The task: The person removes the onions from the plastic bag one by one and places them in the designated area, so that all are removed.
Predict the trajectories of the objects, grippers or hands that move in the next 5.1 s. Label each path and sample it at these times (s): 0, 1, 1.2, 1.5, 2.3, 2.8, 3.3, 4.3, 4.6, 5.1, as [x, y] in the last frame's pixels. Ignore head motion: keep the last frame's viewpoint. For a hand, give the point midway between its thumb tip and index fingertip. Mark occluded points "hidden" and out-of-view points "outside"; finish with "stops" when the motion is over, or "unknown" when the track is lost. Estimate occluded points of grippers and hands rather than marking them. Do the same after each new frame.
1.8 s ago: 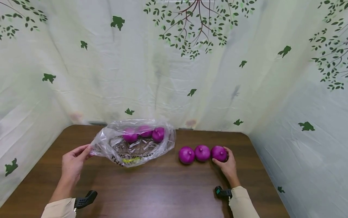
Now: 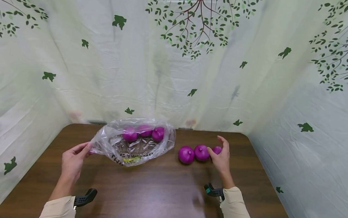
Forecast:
purple onion: [158, 134] [158, 134] [158, 134] [157, 134] [158, 134] [158, 135] [157, 136] [155, 138] [155, 140] [164, 139]
right hand: [207, 142] [155, 135] [149, 134] [149, 134] [154, 133] [154, 135] [153, 136] [150, 138] [150, 139] [160, 138]

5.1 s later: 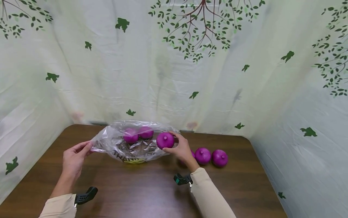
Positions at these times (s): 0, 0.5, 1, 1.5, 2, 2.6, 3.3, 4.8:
purple onion: [165, 141] [177, 141] [190, 142] [200, 146] [201, 156] [193, 172] [189, 175] [185, 173]
right hand: [161, 140] [172, 140] [186, 141] [196, 145] [196, 156] [189, 171] [185, 174] [187, 174]

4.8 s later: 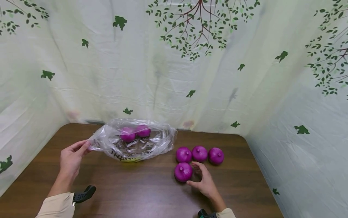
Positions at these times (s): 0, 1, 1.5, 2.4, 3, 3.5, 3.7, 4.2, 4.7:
left hand: [85, 140] [81, 139] [79, 138] [79, 134] [78, 134] stops
right hand: [184, 171] [166, 147] [157, 138] [140, 133] [139, 132] [137, 134] [135, 134] [135, 136] [134, 138]

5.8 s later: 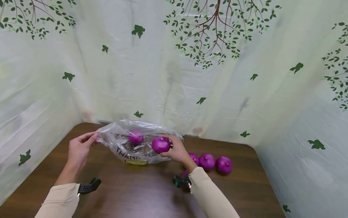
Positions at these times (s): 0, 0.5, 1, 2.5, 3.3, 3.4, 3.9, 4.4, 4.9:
purple onion: [160, 145] [177, 151] [194, 158] [212, 181] [211, 180] [211, 180] [209, 178] stops
right hand: [156, 146] [172, 151] [189, 158] [207, 181] [206, 181] [206, 181] [205, 180] [212, 177] [186, 163]

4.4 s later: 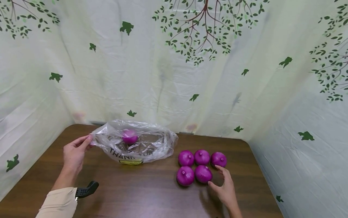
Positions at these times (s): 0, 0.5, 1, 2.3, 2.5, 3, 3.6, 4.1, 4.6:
right hand: [206, 173] [180, 161] [151, 149] [130, 141] [129, 140] [125, 137] [124, 142] [121, 141] [124, 142]

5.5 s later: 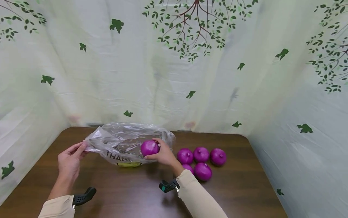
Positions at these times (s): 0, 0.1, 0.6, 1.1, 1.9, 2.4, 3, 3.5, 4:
purple onion: [150, 148] [153, 149] [171, 152] [194, 155] [221, 166] [225, 175] [221, 174] stops
left hand: [81, 142] [82, 141] [81, 142] [83, 143] [82, 144] [82, 145] [85, 145] stops
right hand: [144, 148] [147, 148] [165, 151] [189, 154] [217, 166] [220, 174] [217, 173] [217, 173] [223, 172]

